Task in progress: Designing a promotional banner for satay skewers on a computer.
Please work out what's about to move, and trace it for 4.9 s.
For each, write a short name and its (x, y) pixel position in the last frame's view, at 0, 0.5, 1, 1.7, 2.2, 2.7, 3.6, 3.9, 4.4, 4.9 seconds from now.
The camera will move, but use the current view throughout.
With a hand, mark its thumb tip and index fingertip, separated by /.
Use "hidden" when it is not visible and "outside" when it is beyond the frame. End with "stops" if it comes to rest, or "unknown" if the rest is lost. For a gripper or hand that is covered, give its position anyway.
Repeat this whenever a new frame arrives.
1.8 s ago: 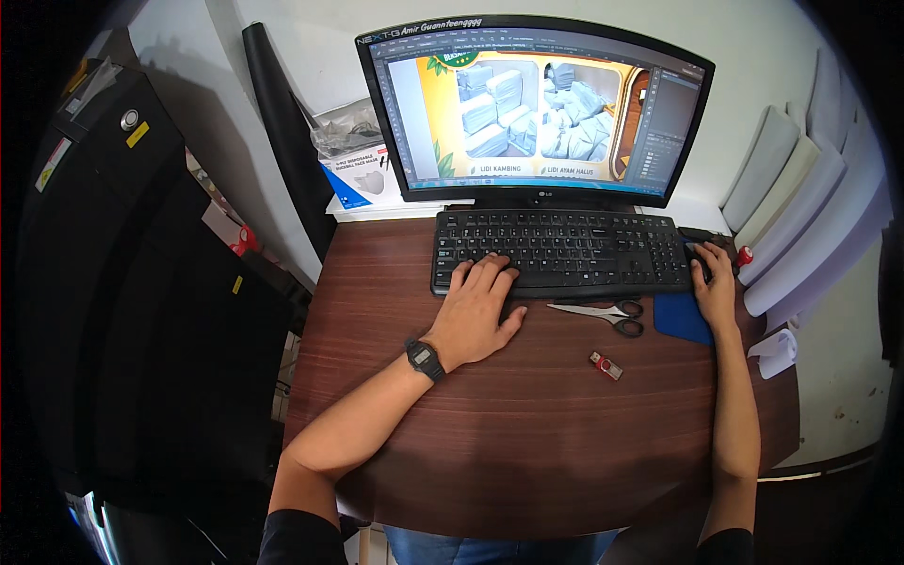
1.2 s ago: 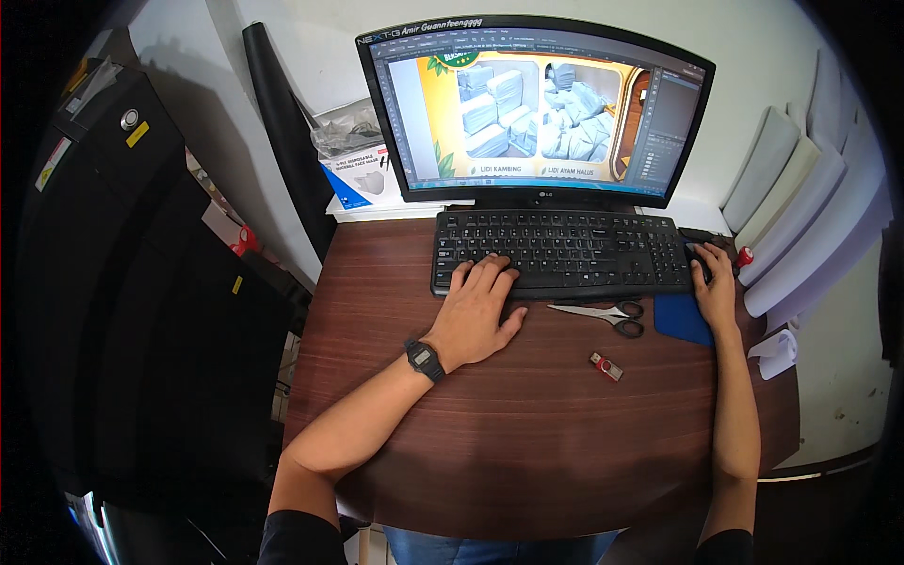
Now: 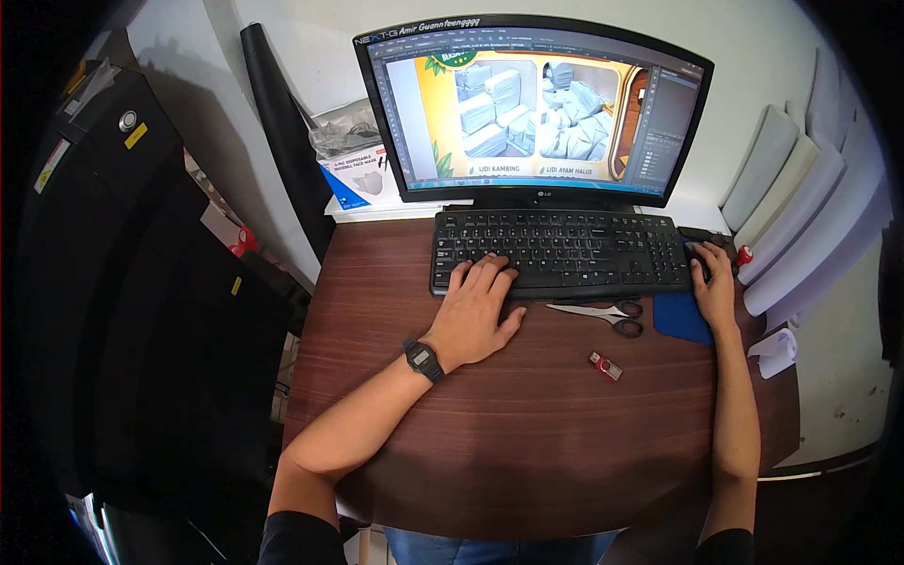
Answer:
left hand: (519, 310)/(513, 271) (519, 311)/(512, 272) (519, 310)/(513, 272) (513, 306)/(494, 257) (512, 306)/(495, 258) (523, 255)/(482, 217) (479, 272)/(458, 242) (482, 297)/(474, 263) (494, 303)/(485, 263) (495, 303)/(484, 264)
right hand: (696, 262)/(698, 245) (696, 262)/(698, 244) (696, 261)/(698, 245) (693, 270)/(704, 237) (701, 264)/(713, 235) (696, 253)/(708, 234) (687, 259)/(690, 240) (690, 262)/(693, 244) stops

